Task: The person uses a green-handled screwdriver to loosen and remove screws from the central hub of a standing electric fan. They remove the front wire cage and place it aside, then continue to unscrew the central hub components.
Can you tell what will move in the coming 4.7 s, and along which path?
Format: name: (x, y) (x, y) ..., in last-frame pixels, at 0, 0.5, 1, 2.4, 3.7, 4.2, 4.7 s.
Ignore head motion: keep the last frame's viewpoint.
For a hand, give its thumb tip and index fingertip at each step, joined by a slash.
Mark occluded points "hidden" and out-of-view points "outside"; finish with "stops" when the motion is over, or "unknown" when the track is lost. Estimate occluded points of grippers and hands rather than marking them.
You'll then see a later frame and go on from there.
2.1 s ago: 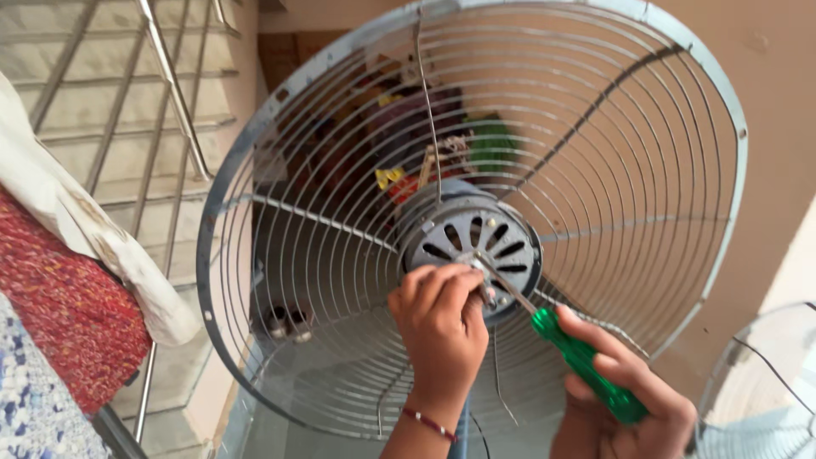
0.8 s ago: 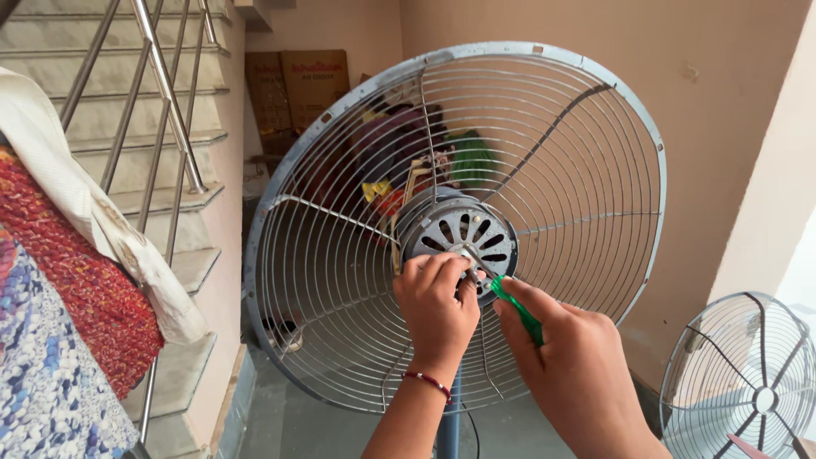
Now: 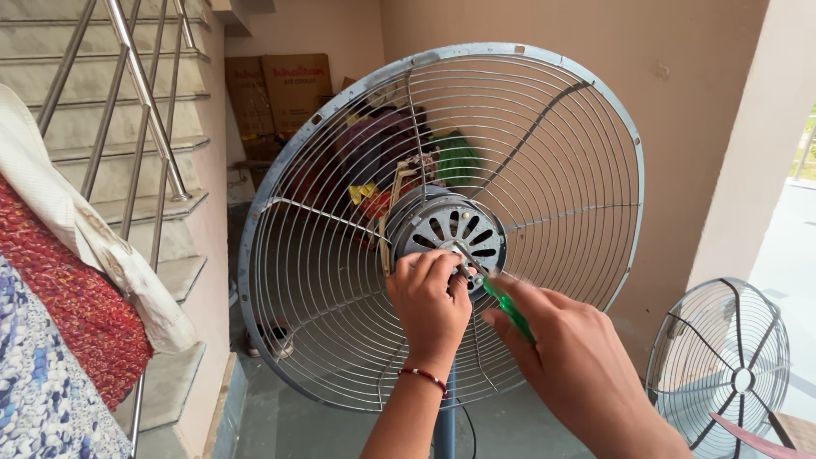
right hand: (492, 319)/(502, 272) (498, 303)/(521, 304) (492, 327)/(508, 304) (488, 328)/(509, 295) (523, 318)/(519, 303) (525, 302)/(556, 258) (514, 311)/(520, 288)

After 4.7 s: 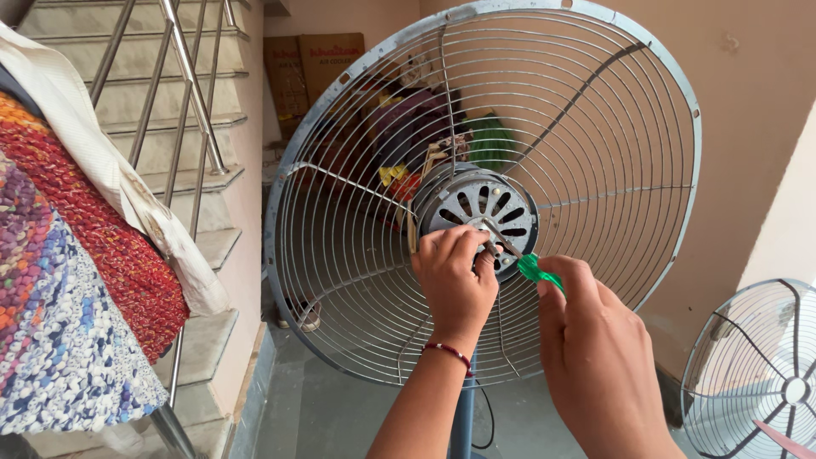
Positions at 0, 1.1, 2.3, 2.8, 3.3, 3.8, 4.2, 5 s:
left hand: (490, 245)/(488, 238) (487, 246)/(487, 236) (489, 242)/(485, 235) (492, 242)/(488, 235) (493, 242)/(490, 235) (494, 258)/(481, 259) (508, 257)/(529, 271) (504, 250)/(531, 257)
right hand: (544, 288)/(552, 265) (562, 294)/(572, 258) (548, 293)/(563, 264) (559, 300)/(576, 285) (564, 301)/(583, 279) (538, 314)/(533, 293) (555, 317)/(541, 297) (532, 294)/(565, 272)

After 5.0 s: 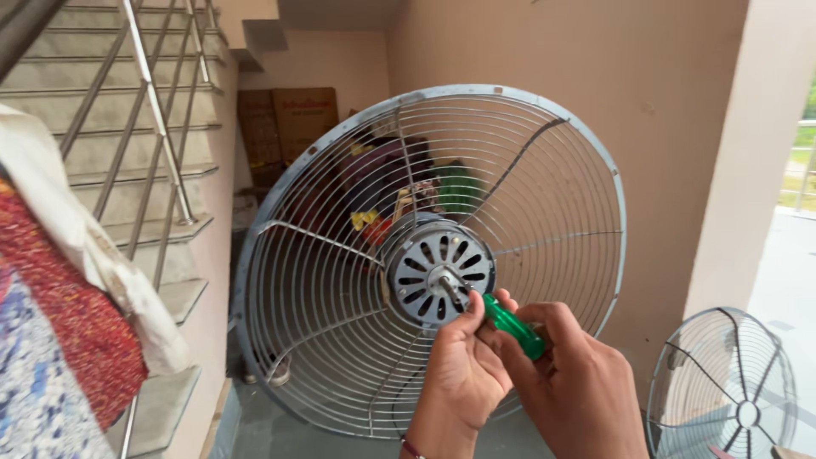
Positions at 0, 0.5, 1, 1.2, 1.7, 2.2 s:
green-handled screwdriver: (493, 310) (493, 299) (499, 296) (500, 295) (498, 286) (495, 293)
left hand: (471, 293)/(497, 299) (474, 282)/(495, 280) (479, 277)/(498, 282) (487, 289)/(498, 282) (477, 275)/(504, 279) (485, 292)/(490, 279)
right hand: (497, 337)/(525, 315) (519, 347)/(512, 311) (513, 342)/(512, 287) (524, 322)/(519, 287) (524, 322)/(508, 286) (509, 336)/(517, 294)

